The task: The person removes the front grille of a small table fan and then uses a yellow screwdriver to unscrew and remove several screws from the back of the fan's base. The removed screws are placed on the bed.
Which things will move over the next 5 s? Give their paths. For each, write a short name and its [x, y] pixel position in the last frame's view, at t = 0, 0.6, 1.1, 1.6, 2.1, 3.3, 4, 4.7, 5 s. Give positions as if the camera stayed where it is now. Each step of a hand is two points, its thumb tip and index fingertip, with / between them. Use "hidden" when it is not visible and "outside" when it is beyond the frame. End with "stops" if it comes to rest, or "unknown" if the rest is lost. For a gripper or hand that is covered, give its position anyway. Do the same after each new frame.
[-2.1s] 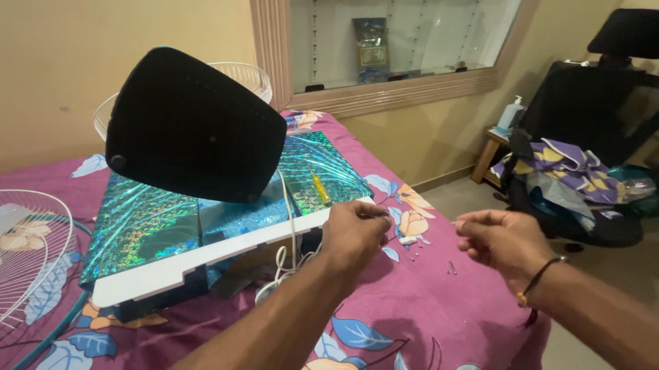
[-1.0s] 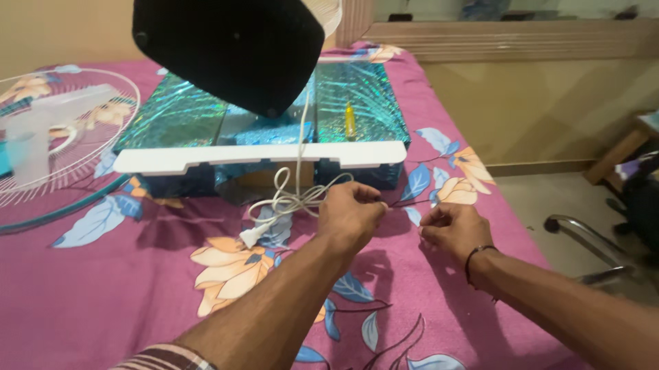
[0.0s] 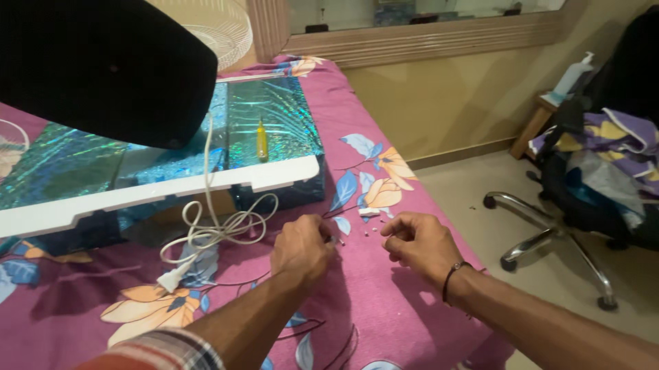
yellow screwdriver: [262, 141] [262, 141] [262, 141] [262, 141] [262, 141] hidden [287, 152] [284, 141] [284, 144]
table fan with black base: [108, 67] [108, 67] [108, 67] [108, 67] [108, 67] [108, 67] [115, 62] [118, 57] [100, 56]
left hand: [332, 243]/[329, 237] [331, 248]/[327, 240] [321, 251]/[314, 225] [291, 174]/[292, 160] [211, 83]/[215, 72] outside [24, 39]/outside [60, 55]/outside [37, 85]/outside
right hand: [387, 242]/[385, 236] [367, 246]/[365, 242] [368, 243]/[365, 237] [362, 209]/[361, 205] [305, 130]/[304, 131] [192, 144]/[196, 140] [282, 139]/[292, 125] [283, 155]/[297, 147] [286, 156]/[296, 143]

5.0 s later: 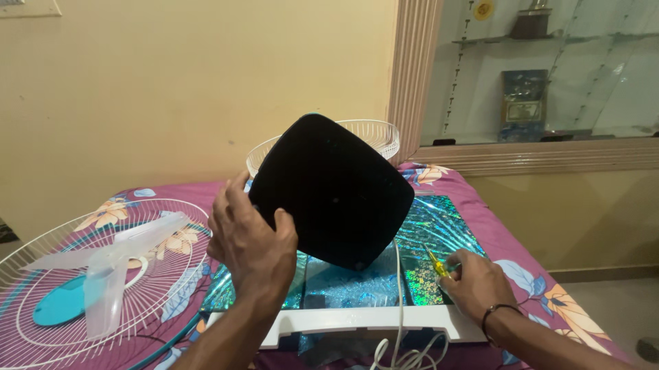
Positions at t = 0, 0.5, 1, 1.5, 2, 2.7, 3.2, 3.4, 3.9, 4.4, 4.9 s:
yellow screwdriver: [439, 266] [436, 239] [408, 207] [289, 241] [292, 237] [293, 240] [280, 240] [280, 239] [282, 244] [284, 246] [279, 243]
left hand: [282, 212]/[241, 174] [257, 219]/[218, 187] [247, 206]/[227, 184] [276, 208]/[283, 190] [278, 199]/[295, 199] [266, 183]/[286, 190] stops
right hand: [441, 279]/[450, 266] [442, 255]/[442, 255] [409, 222]/[412, 224] [297, 242]/[291, 269] [294, 244]/[297, 253] [305, 238]/[290, 258] [288, 247]/[276, 262] [286, 249]/[275, 264] [293, 244]/[275, 259] [297, 245]/[275, 257] [289, 243]/[272, 258]

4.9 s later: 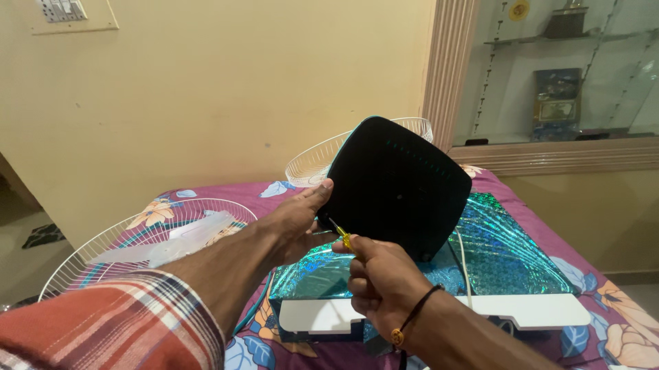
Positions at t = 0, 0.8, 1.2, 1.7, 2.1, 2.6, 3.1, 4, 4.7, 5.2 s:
yellow screwdriver: [345, 237] [347, 229] [354, 231] [353, 229] [352, 230] [353, 230] [347, 224] [344, 218] [356, 228] [352, 221]
left hand: [327, 180]/[347, 190] [328, 181]/[347, 191] [326, 186]/[345, 193] [322, 205]/[334, 195] [322, 206]/[335, 199] stops
right hand: [355, 238]/[340, 252] [353, 232]/[353, 252] [360, 233]/[354, 255] [363, 237]/[350, 249] [362, 232]/[347, 245] [365, 229]/[341, 237] [355, 228]/[345, 239] [363, 241]/[359, 222] [363, 222]/[345, 234] [361, 215]/[348, 227]

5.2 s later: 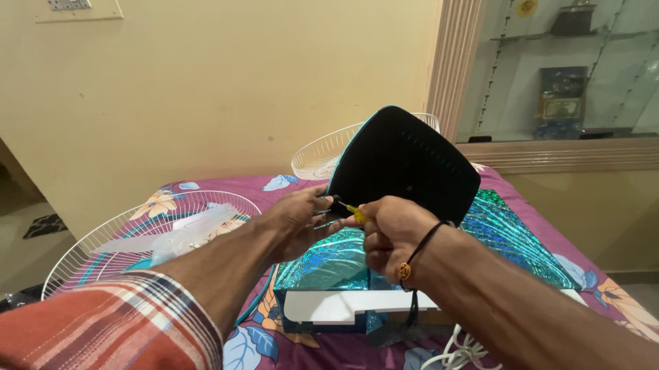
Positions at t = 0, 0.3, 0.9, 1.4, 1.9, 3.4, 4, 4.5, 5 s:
yellow screwdriver: [356, 213] [355, 208] [355, 208] [365, 215] [366, 220] [359, 209] [379, 212] [367, 221] [368, 219]
left hand: [330, 196]/[344, 192] [332, 194]/[343, 189] [331, 193]/[342, 191] [335, 176]/[348, 168] [334, 181]/[350, 171] [331, 186]/[347, 174] [335, 184]/[352, 174] [340, 194]/[354, 173] [342, 195]/[354, 172]
right hand: [366, 207]/[353, 218] [361, 210]/[358, 226] [375, 229]/[372, 211] [376, 212]/[353, 220] [377, 215]/[354, 220] [368, 208]/[358, 222] [379, 219]/[376, 208] [376, 213]/[354, 222] [382, 215]/[361, 222]

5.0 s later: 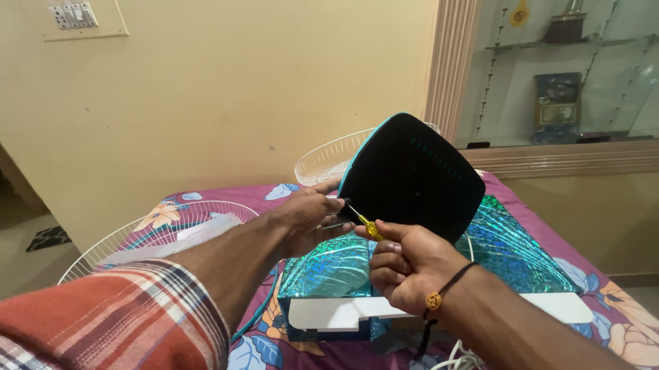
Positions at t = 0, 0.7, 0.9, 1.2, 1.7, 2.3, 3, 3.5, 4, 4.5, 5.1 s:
yellow screwdriver: [370, 226] [366, 215] [381, 221] [375, 228] [371, 228] [373, 226] [373, 218] [375, 227] [375, 226] [362, 214] [388, 232]
left hand: [344, 204]/[355, 181] [344, 206]/[356, 181] [342, 198]/[357, 180] [340, 191]/[358, 180] [337, 188]/[358, 181] [336, 192]/[355, 181] [342, 194]/[358, 184] [346, 197]/[353, 184] [339, 191]/[356, 184] [335, 188]/[359, 183] [347, 184]/[351, 181]
right hand: [383, 222]/[363, 230] [381, 226]/[385, 227] [381, 226]/[383, 225] [386, 225]/[370, 238] [383, 223]/[361, 231] [384, 219]/[368, 232] [389, 231]/[379, 212] [389, 223]/[369, 237] [386, 220]/[367, 233] [385, 230]/[378, 217] [398, 227]/[394, 244]

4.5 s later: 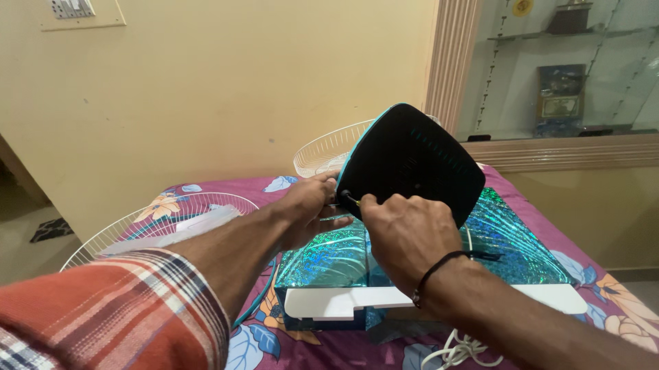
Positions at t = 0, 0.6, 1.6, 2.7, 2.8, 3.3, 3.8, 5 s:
yellow screwdriver: [359, 205] [385, 222] [366, 220] [380, 202] [397, 189] [373, 222] [369, 221] [376, 219]
left hand: [333, 179]/[357, 174] [345, 175]/[349, 172] [341, 191]/[346, 169] [345, 190]/[352, 172] [346, 180]/[355, 174] [341, 178]/[352, 161] [337, 186]/[352, 167] [343, 195]/[353, 166]
right hand: [381, 220]/[375, 207] [395, 218]/[391, 234] [385, 216]/[363, 238] [389, 212]/[401, 211] [402, 200]/[407, 207] [384, 222]/[362, 229] [383, 223]/[360, 231] [387, 217]/[372, 234]

